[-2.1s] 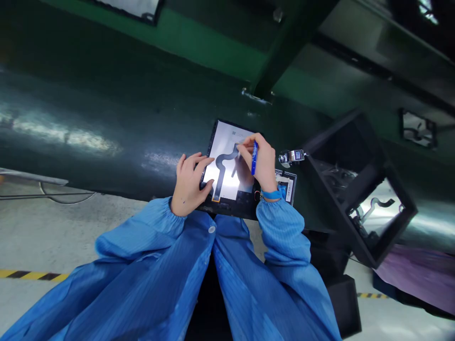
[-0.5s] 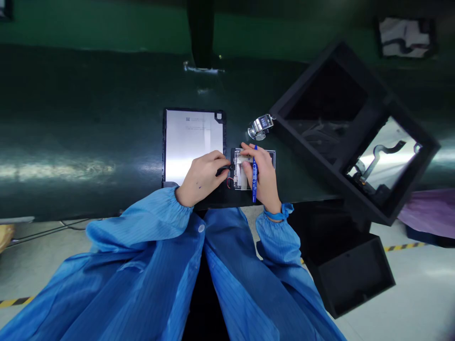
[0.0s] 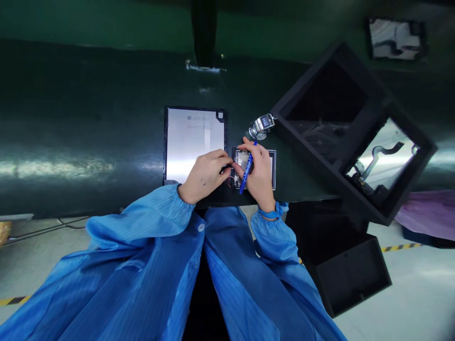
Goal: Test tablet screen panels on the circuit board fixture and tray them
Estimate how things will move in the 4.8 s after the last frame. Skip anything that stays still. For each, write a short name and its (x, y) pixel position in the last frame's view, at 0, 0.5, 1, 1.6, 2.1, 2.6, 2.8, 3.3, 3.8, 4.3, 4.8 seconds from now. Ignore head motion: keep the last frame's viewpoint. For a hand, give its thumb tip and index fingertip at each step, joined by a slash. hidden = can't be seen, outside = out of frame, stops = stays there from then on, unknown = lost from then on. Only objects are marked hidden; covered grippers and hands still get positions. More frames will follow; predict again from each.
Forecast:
tablet screen panel with flex cable: (196, 153) (196, 156) (248, 158) (187, 158) (185, 160) (195, 159) (198, 160) (199, 165) (204, 170) (203, 170) (194, 165)
blue marker pen: (248, 169) (236, 182) (317, 171) (256, 172) (269, 176) (265, 186) (237, 183) (236, 188) (275, 153) (290, 216) (313, 235)
clear protective film: hidden hidden hidden (187, 157) (184, 159) (193, 158) (196, 160) (197, 165) (200, 169) (196, 175) (186, 189)
left hand: (228, 166)/(234, 165) (143, 172)/(154, 158) (203, 181)/(237, 168) (149, 146)/(169, 145) (144, 148)/(159, 143) (150, 149)/(169, 143) (155, 152)/(175, 149) (156, 155)/(178, 159) (154, 160)/(173, 164) (147, 165)/(170, 170) (140, 160)/(158, 167)
right hand: (237, 161)/(239, 149) (219, 199)/(221, 153) (292, 162)/(300, 115) (239, 148)/(244, 125) (264, 159)/(260, 167) (258, 158)/(263, 138) (213, 175)/(245, 127) (205, 178)/(260, 130) (258, 118)/(259, 116) (246, 186)/(245, 192) (251, 194)/(249, 201)

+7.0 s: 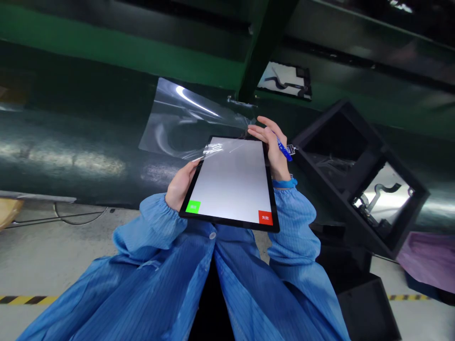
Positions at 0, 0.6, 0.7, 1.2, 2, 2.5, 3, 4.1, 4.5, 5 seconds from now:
tablet screen panel with flex cable: (232, 180) (229, 176) (225, 175) (222, 169) (214, 169) (214, 169) (215, 169) (198, 157) outside outside
blue marker pen: (282, 148) (304, 147) (319, 146) (236, 196) (289, 194) (286, 192) (271, 196) (294, 181) (299, 179) (304, 178)
clear protective film: (191, 123) (233, 170) (226, 172) (222, 169) (213, 169) (213, 169) (213, 170) (197, 159) hidden hidden
left hand: (201, 161)/(220, 162) (198, 160)/(209, 155) (196, 160)/(210, 157) (192, 159)/(209, 155) (182, 162)/(194, 161) (180, 162)/(193, 163) (184, 160)/(190, 160) (176, 147)/(188, 153) (35, 3)/outside (166, 12)/outside
right hand: (269, 123)/(259, 119) (305, 121)/(285, 110) (314, 121)/(304, 103) (219, 186)/(217, 181) (284, 180)/(279, 180) (281, 178)/(278, 177) (264, 184)/(266, 181) (293, 165)/(293, 157) (297, 165)/(297, 159) (302, 164)/(303, 160)

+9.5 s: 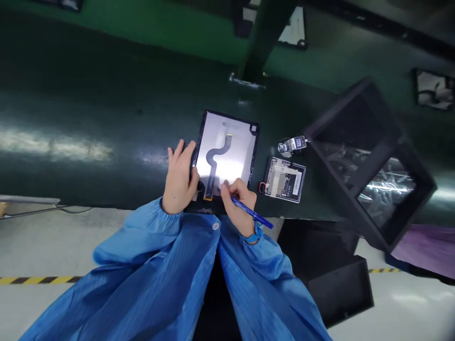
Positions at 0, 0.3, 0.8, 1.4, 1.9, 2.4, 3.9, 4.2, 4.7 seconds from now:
tablet screen panel with flex cable: (226, 161) (226, 159) (226, 160) (232, 166) (235, 166) (231, 165) (229, 165) (240, 171) (236, 172)
blue marker pen: (252, 213) (250, 209) (271, 201) (288, 170) (284, 191) (280, 200) (275, 195) (283, 205) (272, 201)
left hand: (194, 169)/(199, 143) (193, 171)/(203, 145) (195, 173)/(205, 147) (238, 166)/(245, 161) (258, 183)/(261, 180) (254, 187)/(257, 187) (256, 187)/(258, 190) (237, 184)/(240, 161) (201, 177)/(212, 178)
right hand: (220, 186)/(230, 198) (221, 187)/(230, 201) (242, 173)/(250, 184) (247, 161)/(268, 159) (281, 177)/(275, 171) (277, 188)/(270, 180) (267, 183)/(272, 175) (262, 200)/(275, 175) (254, 210)/(268, 167)

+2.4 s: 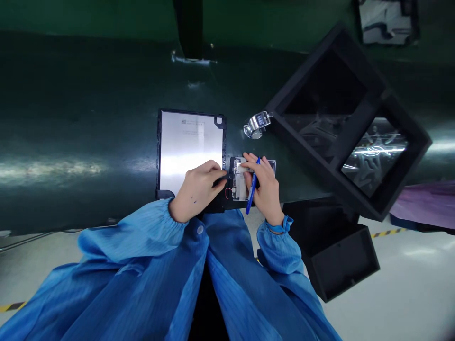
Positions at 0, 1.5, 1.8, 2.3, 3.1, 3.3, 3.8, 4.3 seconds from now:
tablet screen panel with flex cable: (191, 158) (191, 158) (188, 163) (186, 165) (183, 162) (169, 162) (169, 161) (173, 162)
blue marker pen: (253, 186) (245, 181) (251, 192) (240, 189) (247, 182) (290, 190) (271, 186) (274, 185)
clear protective film: hidden hidden hidden hidden (184, 161) (169, 162) (170, 161) (173, 162)
left hand: (223, 177)/(226, 176) (225, 176)/(229, 179) (187, 179)/(185, 153) (148, 178)/(163, 177) (132, 151)/(166, 150) (118, 156)/(140, 152) (120, 156)/(138, 152) (124, 157)/(141, 152)
right hand: (248, 173)/(239, 166) (235, 170)/(239, 161) (229, 190)/(237, 160) (224, 202)/(229, 152) (232, 156)/(241, 122) (272, 162)/(273, 156) (264, 168)/(262, 174) (267, 167)/(264, 172)

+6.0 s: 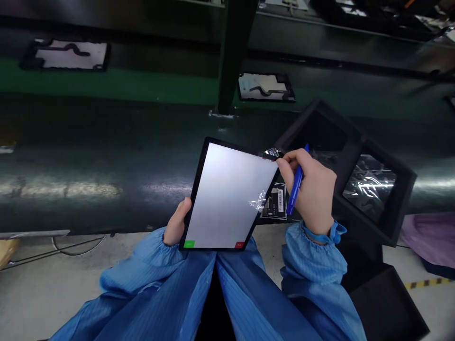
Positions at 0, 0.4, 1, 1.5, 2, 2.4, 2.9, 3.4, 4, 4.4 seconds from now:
tablet screen panel with flex cable: (229, 196) (229, 195) (223, 191) (223, 194) (223, 197) (228, 197) (231, 198) (232, 197) (218, 190) (212, 183)
blue marker pen: (297, 181) (319, 238) (336, 256) (296, 171) (277, 148) (273, 151) (273, 150) (273, 150) (288, 147) (248, 184)
clear protective film: (232, 196) (234, 199) (229, 219) (201, 178) (172, 161) (184, 135) (188, 136) (189, 136) (220, 186) (212, 182)
left hand: (189, 190)/(213, 196) (184, 191)/(207, 196) (180, 190)/(203, 196) unknown
right hand: (278, 159)/(280, 165) (274, 217)/(278, 223) (291, 232)/(290, 236) (257, 183)/(282, 115) (267, 133)/(258, 115) (261, 132)/(250, 123) (260, 131)/(246, 127) (258, 131)/(248, 129) (287, 126)/(267, 126) (222, 185)/(223, 163)

